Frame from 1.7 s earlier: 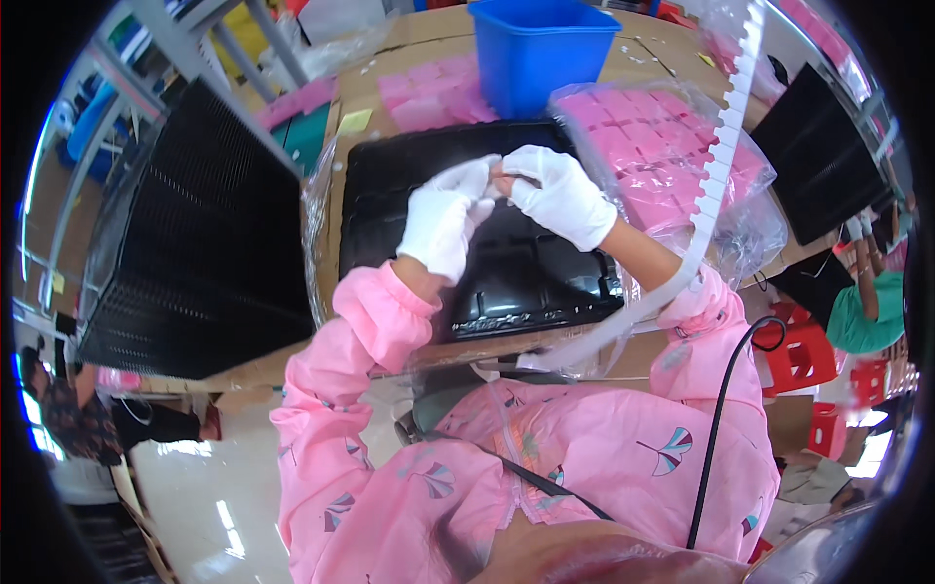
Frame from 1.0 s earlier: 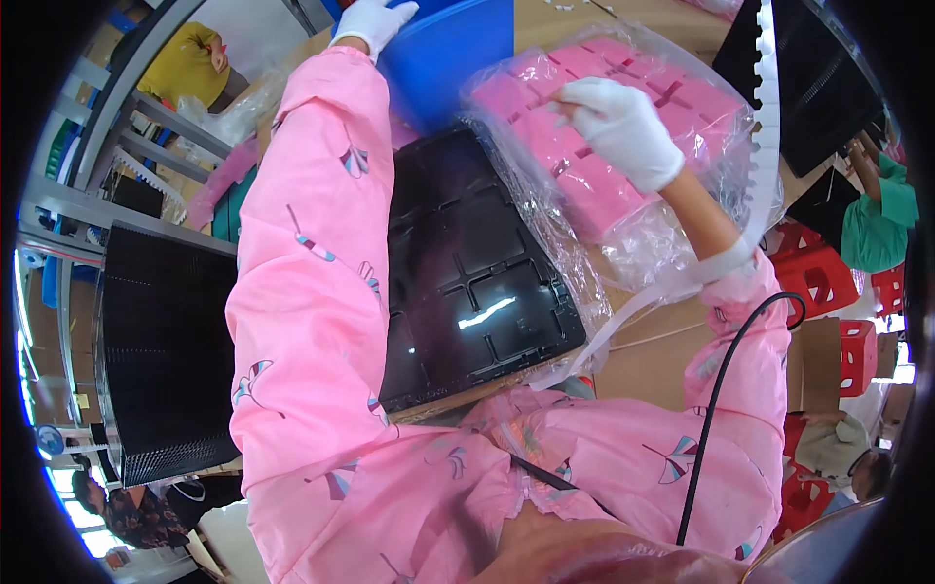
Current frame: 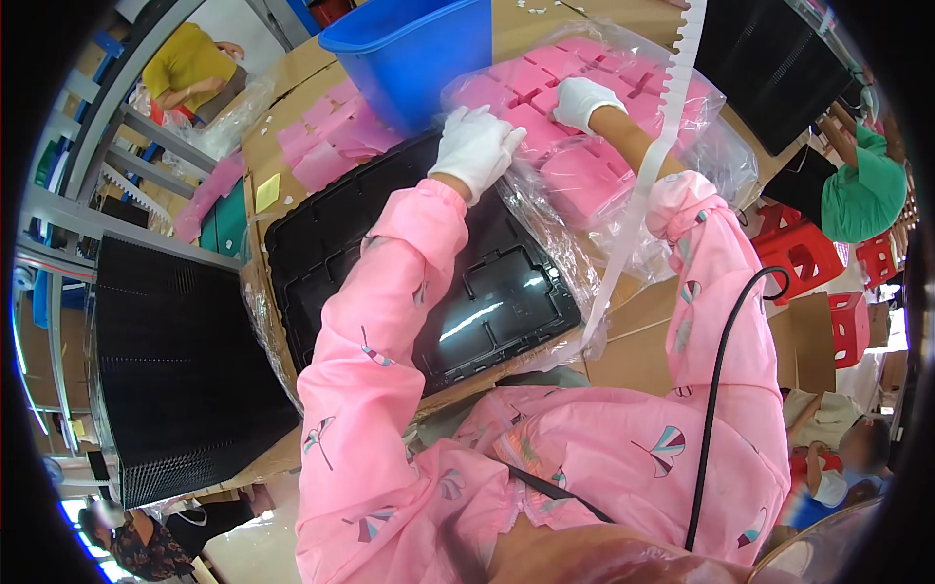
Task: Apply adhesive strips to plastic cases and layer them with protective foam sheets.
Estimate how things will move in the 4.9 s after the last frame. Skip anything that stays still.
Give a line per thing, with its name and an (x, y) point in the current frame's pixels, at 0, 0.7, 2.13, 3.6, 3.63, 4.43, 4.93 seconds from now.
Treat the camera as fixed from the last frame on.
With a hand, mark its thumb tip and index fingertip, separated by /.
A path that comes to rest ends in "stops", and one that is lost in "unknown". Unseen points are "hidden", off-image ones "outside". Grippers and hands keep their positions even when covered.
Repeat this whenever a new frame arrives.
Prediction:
pink foam sheet with cross cutouts: (570, 117) (568, 48) (354, 196) (330, 249) (330, 248) (289, 180) (362, 266)
left hand: (520, 133)/(507, 139) (533, 129)/(502, 93) (281, 195)/(281, 184) (278, 300)/(286, 291) (278, 299)/(286, 291) (225, 242)/(229, 222) (296, 306)/(304, 292)
right hand: (563, 110)/(568, 105) (614, 16)/(608, 10) (500, 186)/(494, 142) (438, 182)/(437, 129) (436, 183)/(431, 133) (444, 93)/(442, 61) (498, 184)/(489, 151)

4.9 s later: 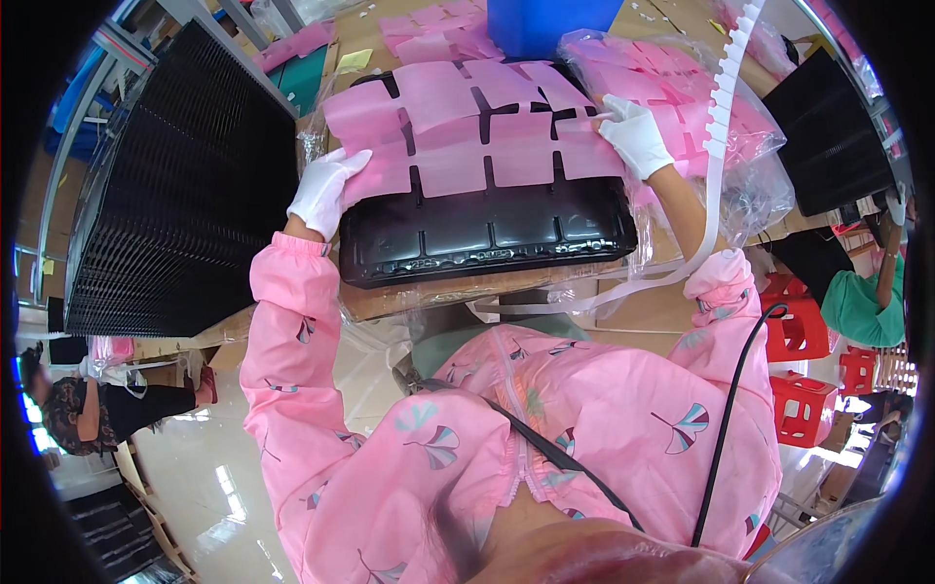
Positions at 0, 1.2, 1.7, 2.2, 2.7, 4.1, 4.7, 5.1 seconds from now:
pink foam sheet with cross cutouts: (479, 120) (467, 77) (476, 131) (481, 191) (480, 184) (458, 205) (458, 188) (473, 159)
left hand: (367, 150)/(375, 145) (363, 98)/(370, 93) (372, 154)/(371, 147) (316, 171)/(366, 187) (356, 151)/(350, 114) (342, 153)/(343, 144) (353, 128)/(351, 121) (384, 95)/(373, 83)
right hand: (596, 123)/(594, 97) (581, 75)/(579, 56) (606, 135)/(589, 108) (613, 202)/(598, 169) (581, 125)/(579, 90) (555, 89)/(555, 108) (560, 91)/(556, 93) (575, 84)/(577, 74)

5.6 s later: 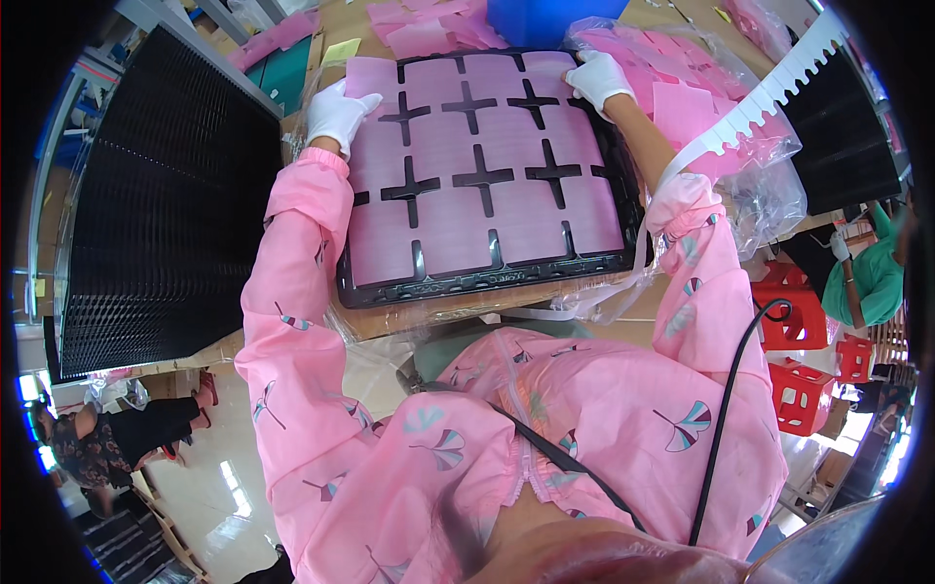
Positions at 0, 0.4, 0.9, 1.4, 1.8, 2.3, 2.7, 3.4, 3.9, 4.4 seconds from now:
right hand: (572, 76)/(575, 58) (573, 80)/(574, 73) (575, 81)/(575, 71) (567, 76)/(578, 65) (538, 100)/(545, 88) (523, 88)/(541, 69) (532, 108)/(554, 93) (526, 94)/(556, 86) (528, 89)/(549, 80) (558, 122)/(560, 93)

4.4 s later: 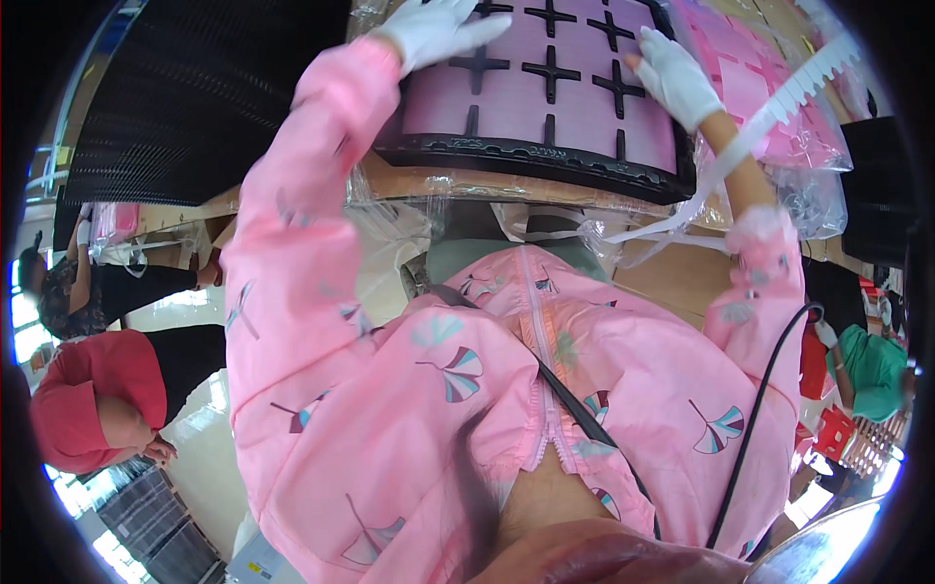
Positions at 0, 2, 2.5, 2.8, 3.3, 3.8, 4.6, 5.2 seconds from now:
left hand: (499, 31)/outside (447, 198)/(445, 105) (502, 15)/outside (500, 23)/outside (504, 8)/outside (509, 12)/outside (459, 198)/(446, 106) (459, 200)/(441, 109)
right hand: (634, 59)/(642, 36) (654, 206)/(654, 171) (608, 17)/(629, 26) (612, 30)/(637, 33) (604, 15)/(632, 27) (626, 35)/(627, 23) (647, 201)/(653, 165) (667, 196)/(664, 160)

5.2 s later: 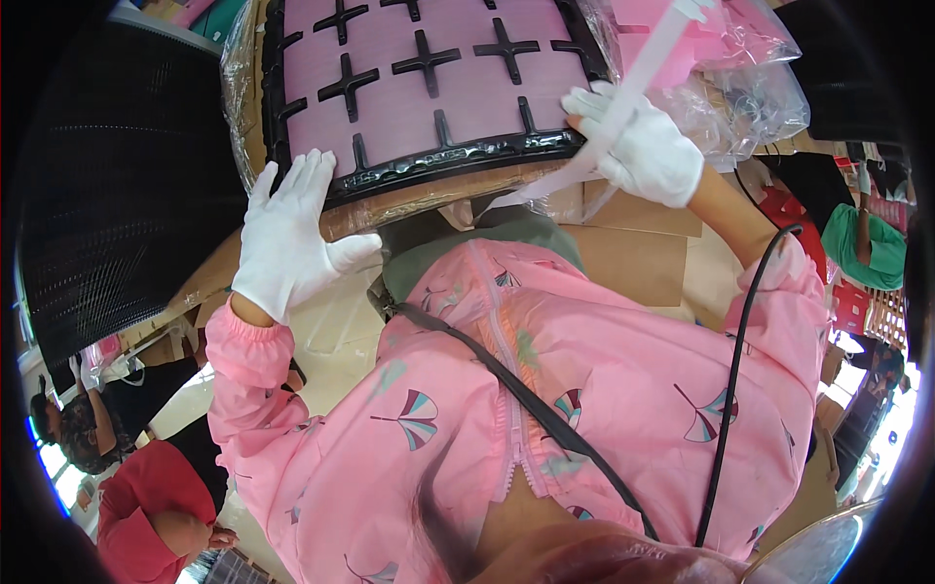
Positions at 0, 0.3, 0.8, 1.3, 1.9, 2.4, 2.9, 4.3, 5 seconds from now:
pink foam sheet with cross cutouts: (427, 58) (427, 58) (427, 58) (427, 58) (399, 28) hidden hidden hidden hidden
black plastic tray: (428, 69) (428, 69) (428, 69) (400, 66) (411, 44) hidden hidden hidden hidden
long white strip of adhesive tabs: (631, 91) (631, 91) (740, 111) hidden hidden hidden hidden hidden hidden
left hand: (373, 237)/(324, 152) (366, 232)/(326, 156) (503, 160)/(503, 115) (500, 153)/(494, 122) (484, 85)/(475, 84) unknown
right hand: (593, 150)/(578, 111) (603, 154)/(584, 112) (698, 184)/(651, 170) (583, 132)/(567, 95) (634, 60)/(614, 33) (676, 68)/(658, 29) (620, 77)/(601, 44) (521, 102)/(495, 94) (418, 143)/(419, 167)

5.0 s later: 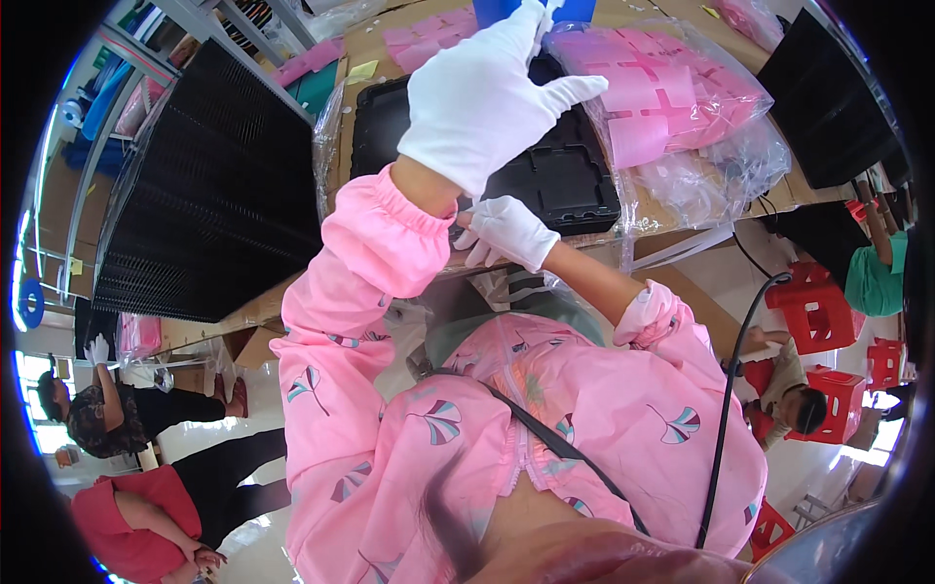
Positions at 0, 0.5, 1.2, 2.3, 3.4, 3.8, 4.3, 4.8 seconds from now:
long white strip of adhesive tabs: (546, 18) (462, 148) (464, 248) (498, 206) (477, 217) (455, 224) (447, 211) (425, 204)
left hand: (585, 59)/(545, 5) (508, 18)/(548, 47) (558, 112)/(582, 111) (541, 133)/(550, 144) (513, 121)/(526, 131) (509, 133)/(513, 150) (514, 131)/(517, 148) (529, 139)/(527, 148)
right hand: (461, 216)/(461, 236) (456, 248)/(445, 264) (478, 289)/(474, 315) (556, 161)/(556, 139) (562, 160)/(560, 155) (584, 180)/(579, 184) (577, 184)/(575, 184) (557, 182)/(560, 162)

